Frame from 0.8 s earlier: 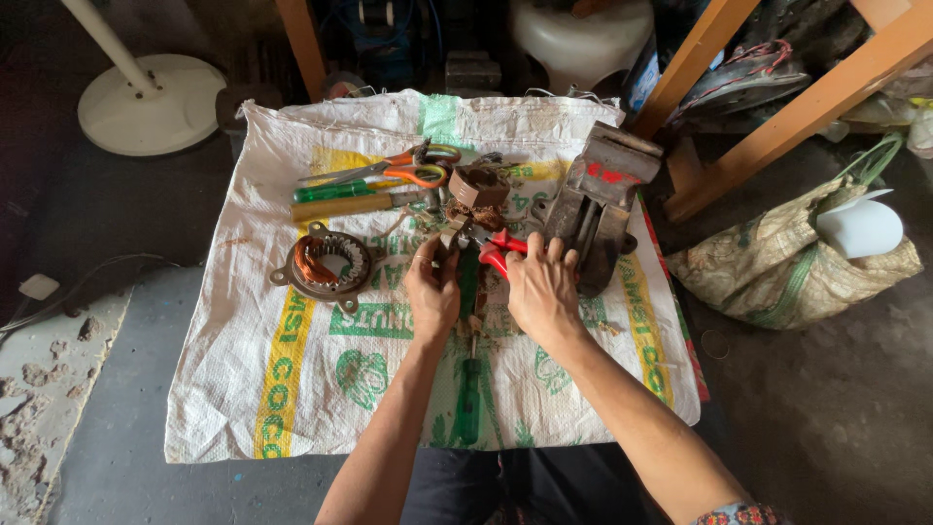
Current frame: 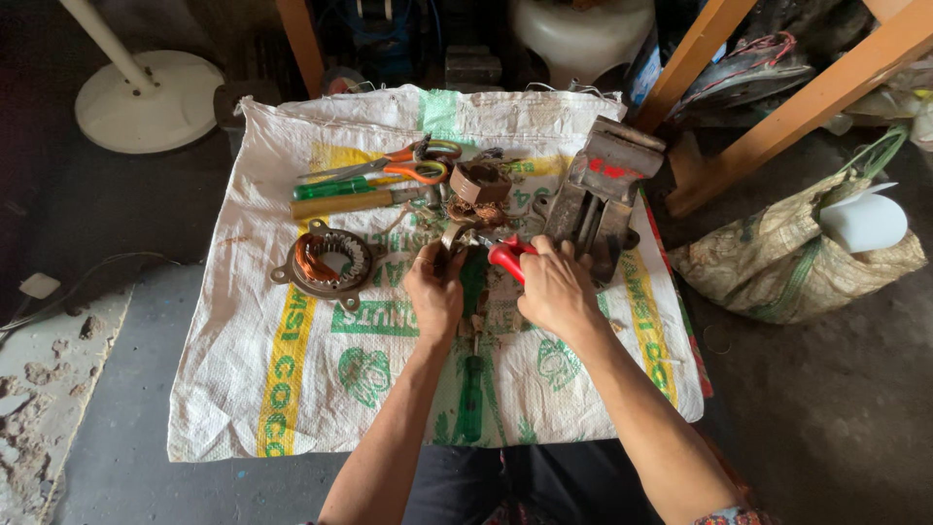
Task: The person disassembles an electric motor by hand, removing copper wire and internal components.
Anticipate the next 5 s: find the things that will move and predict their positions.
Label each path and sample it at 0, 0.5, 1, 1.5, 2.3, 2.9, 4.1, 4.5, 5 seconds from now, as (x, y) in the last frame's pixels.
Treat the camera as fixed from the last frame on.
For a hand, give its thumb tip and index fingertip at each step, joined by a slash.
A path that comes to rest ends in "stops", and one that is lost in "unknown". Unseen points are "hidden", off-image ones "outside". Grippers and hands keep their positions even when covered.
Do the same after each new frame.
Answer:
red-handled pliers: (504, 255) (494, 265) (493, 268) (498, 270) (497, 268) (497, 268) (498, 277) (498, 273) (496, 262)
left hand: (459, 254)/(449, 250) (449, 253)/(440, 251) (449, 255)/(440, 250) (442, 237)/(432, 238) (466, 201)/(460, 215) (464, 200)/(465, 216) (479, 201)/(464, 202) (445, 194)/(446, 190) (457, 196)/(451, 203)
right hand: (535, 295)/(534, 281) (532, 306)/(529, 297) (527, 304)/(527, 294) (527, 296)/(521, 289) (524, 315)/(526, 291) (533, 301)/(530, 289) (521, 318)/(524, 303) (523, 305)/(524, 293) (514, 292)/(513, 288)

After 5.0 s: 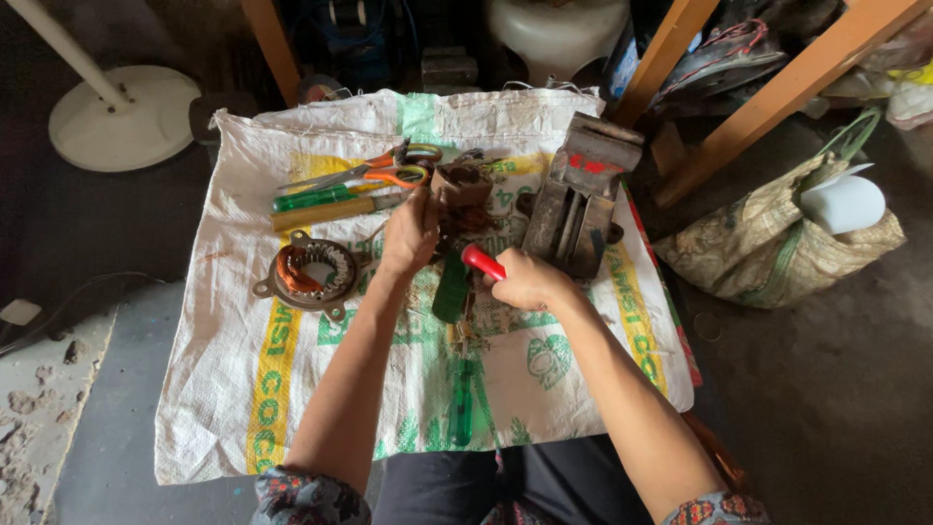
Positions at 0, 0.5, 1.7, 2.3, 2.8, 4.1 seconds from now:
red-handled pliers: (480, 260) (478, 262) (487, 283) (487, 276) (482, 282) (479, 274)
left hand: (436, 196)/(431, 204) (444, 194)/(436, 209) (436, 222)/(422, 243) (436, 223)/(421, 243) (437, 224)/(422, 241) (446, 229)/(429, 247)
right hand: (499, 288)/(498, 284) (501, 286)/(504, 286) (521, 324)/(519, 311) (523, 314)/(522, 302) (515, 313)/(516, 305) (505, 307)/(500, 300)

